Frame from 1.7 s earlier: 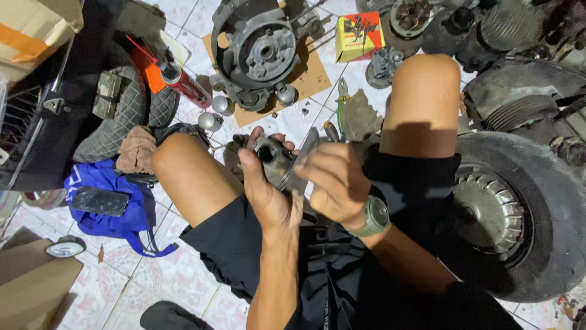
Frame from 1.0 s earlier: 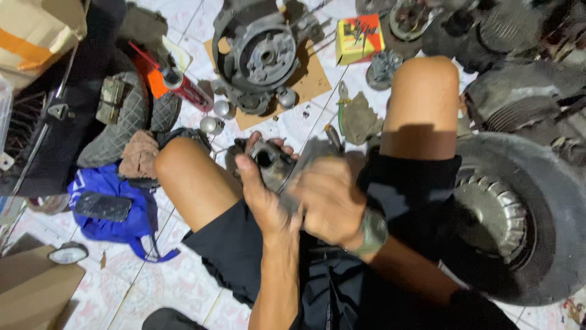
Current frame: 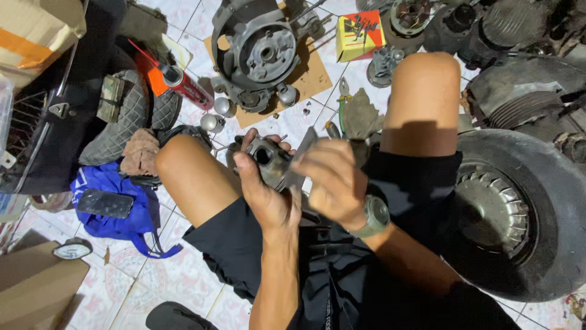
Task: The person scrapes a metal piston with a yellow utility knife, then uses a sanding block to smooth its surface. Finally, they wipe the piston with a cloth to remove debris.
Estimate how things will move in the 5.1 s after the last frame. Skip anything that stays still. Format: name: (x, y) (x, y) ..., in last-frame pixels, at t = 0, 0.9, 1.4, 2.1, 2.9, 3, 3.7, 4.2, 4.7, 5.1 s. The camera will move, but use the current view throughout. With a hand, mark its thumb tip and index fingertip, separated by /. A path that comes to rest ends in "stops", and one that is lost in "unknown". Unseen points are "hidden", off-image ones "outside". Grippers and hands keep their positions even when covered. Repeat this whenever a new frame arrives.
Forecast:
metal piston: (269, 161) (266, 165) (263, 166) (267, 159) (265, 162) (264, 162) (264, 161) (266, 168) (266, 177) (267, 175)
flat gray sanding block: (299, 158) (297, 164) (317, 156) (287, 176) (290, 173) (294, 165) (291, 175) (306, 153) (311, 159) (296, 178)
left hand: (238, 157)/(253, 131) (233, 159)/(261, 130) (219, 161)/(263, 132) (236, 154)/(255, 128) (231, 157)/(253, 131) (234, 157)/(254, 133) (229, 160)/(252, 133) (224, 165)/(253, 135) (217, 167)/(258, 134) (224, 168)/(257, 138)
right hand: (313, 175)/(292, 164) (310, 176)/(290, 171) (338, 151)/(315, 153) (302, 204)/(283, 188) (300, 205)/(284, 187) (304, 195)/(288, 175) (299, 192)/(280, 191) (323, 168)/(299, 154) (327, 157)/(306, 163) (306, 191)/(289, 191)

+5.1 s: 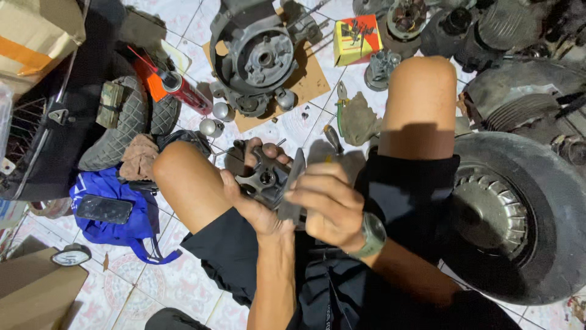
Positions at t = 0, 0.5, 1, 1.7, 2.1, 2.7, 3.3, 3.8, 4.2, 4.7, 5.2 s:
metal piston: (266, 181) (268, 179) (266, 177) (267, 179) (268, 172) (264, 150) (257, 149) (244, 141) (244, 131) (241, 146) (264, 150)
flat gray sanding block: (293, 185) (298, 178) (292, 185) (296, 168) (377, 127) (355, 97) (315, 150) (315, 150) (315, 150) hidden hidden
dirty gray-brown cloth: (359, 120) (359, 120) (359, 120) (359, 120) (359, 120) (358, 117) (357, 116) (363, 115) (316, 64) (227, 143) (294, 93)
left hand: (222, 174)/(256, 144) (226, 172)/(259, 142) (224, 170)/(256, 141) (223, 173)/(258, 140) (225, 161)/(270, 135) (220, 143)/(255, 120) (235, 148)/(244, 138) (218, 135)/(231, 130) (223, 125)/(225, 127) (214, 134)/(220, 117) (230, 148)/(242, 150)
right hand: (304, 197)/(286, 198) (315, 177)/(294, 184) (305, 203)/(287, 197) (317, 170)/(290, 175) (371, 128)/(386, 121) (352, 94)/(352, 86) (355, 132)/(361, 129) (357, 124)/(362, 124) (361, 58)/(350, 49) (219, 139)/(221, 114) (335, 72)/(308, 62)

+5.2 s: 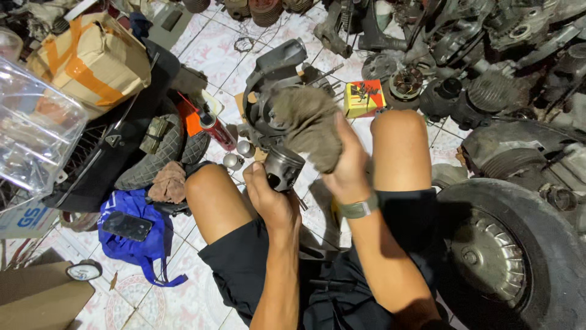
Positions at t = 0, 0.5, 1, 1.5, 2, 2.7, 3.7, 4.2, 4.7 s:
metal piston: (283, 168) (287, 163) (288, 159) (272, 156) (278, 143) (272, 144) (271, 155) (270, 147) (275, 154)
dirty gray-brown cloth: (309, 124) (295, 156) (304, 150) (339, 118) (324, 138) (297, 140) (302, 154) (288, 147) (315, 155)
left hand: (257, 164)/(266, 167) (264, 149)/(280, 138) (276, 159)/(286, 153) (242, 144)/(286, 137) (250, 132)/(286, 120) (259, 144)/(260, 135) (247, 143)/(272, 127) (253, 146)/(258, 140) (244, 144)/(276, 129)
right hand: (340, 111)/(321, 105) (292, 161)/(296, 139) (295, 156)/(297, 134) (372, 95)/(352, 93) (320, 131)/(331, 122) (289, 157)/(288, 143) (305, 147)/(298, 134) (287, 159)/(282, 145) (329, 125)/(318, 112)

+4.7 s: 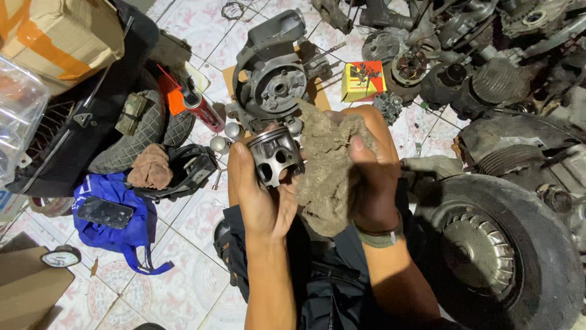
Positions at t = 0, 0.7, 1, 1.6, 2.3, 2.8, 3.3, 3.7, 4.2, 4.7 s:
metal piston: (275, 157) (282, 162) (285, 168) (286, 165) (280, 167) (268, 168) (262, 173) (268, 165) (260, 169) (261, 169)
dirty gray-brown cloth: (327, 170) (324, 159) (326, 170) (321, 170) (318, 175) (304, 169) (344, 166) (291, 163) (322, 152) (286, 170)
left hand: (239, 144)/(276, 126) (248, 147)/(286, 129) (258, 154)/(284, 133) (261, 153)/(279, 127) (249, 148)/(286, 130) (231, 148)/(258, 136) (229, 153)/(274, 142) (247, 164)/(277, 134) (218, 159)/(262, 130) (218, 154)/(254, 135)
right hand: (347, 134)/(330, 114) (333, 152)/(338, 147) (310, 165)/(324, 156) (300, 166)/(320, 164) (316, 169)/(303, 154) (290, 175)/(276, 161) (325, 161)/(317, 156) (275, 172)/(296, 118) (337, 114)/(353, 102) (294, 174)/(280, 158)

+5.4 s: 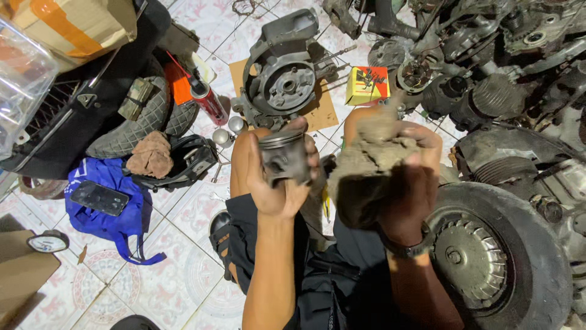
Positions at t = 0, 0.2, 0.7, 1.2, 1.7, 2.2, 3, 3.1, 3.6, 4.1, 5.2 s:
metal piston: (284, 158) (292, 150) (330, 139) (331, 158) (357, 134) (374, 108) (370, 135) (377, 133) (360, 154) (344, 172) hidden
dirty gray-brown cloth: (371, 165) (383, 150) (339, 167) (354, 173) (332, 181) (307, 171) (357, 137) (350, 139) (342, 145) (327, 158) (355, 162)
left hand: (251, 140)/(303, 118) (246, 143)/(285, 111) (302, 162)/(303, 112) (345, 181)/(324, 129) (323, 183)/(327, 163) (290, 170)/(297, 179) (326, 149)/(336, 101) (331, 145)/(330, 109) (314, 127)/(338, 140) (299, 130)/(320, 147) (337, 136)/(351, 146)
right hand: (422, 153)/(412, 137) (422, 129)/(405, 120) (358, 131)/(352, 110) (338, 180)/(338, 116) (370, 161)/(367, 105) (402, 105)/(366, 87) (379, 163)/(359, 116) (378, 141)/(374, 107) (363, 143)/(345, 124) (354, 141)/(329, 138) (356, 152)/(350, 129)

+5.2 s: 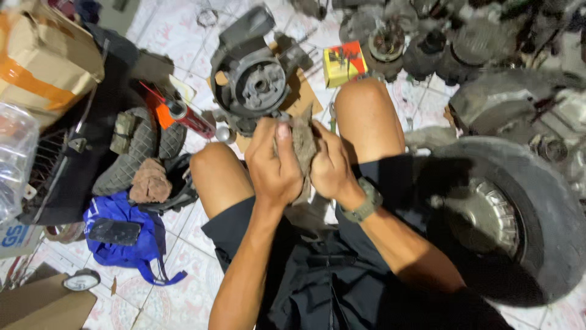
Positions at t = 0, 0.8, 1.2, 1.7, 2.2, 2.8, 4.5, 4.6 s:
metal piston: hidden (316, 146) (320, 142) (319, 148) (316, 155) (296, 150) (220, 151) (216, 151)
dirty gray-brown cloth: (301, 147) (236, 149) (229, 157) (254, 173) (261, 180) (300, 183) (204, 169) (202, 170)
left hand: (274, 126)/(296, 131) (193, 127)/(224, 118) (198, 145)/(227, 136) (217, 149)/(243, 142) (215, 157)/(244, 144) (295, 156)/(265, 116) (216, 153)/(200, 132) (214, 157)/(197, 136)
right hand: (315, 135)/(306, 113) (322, 110)/(290, 127) (330, 106)/(295, 119) (336, 112)/(295, 121) (337, 117)/(292, 126) (304, 118)/(277, 120) (323, 159)/(330, 162) (323, 165)/(329, 165)

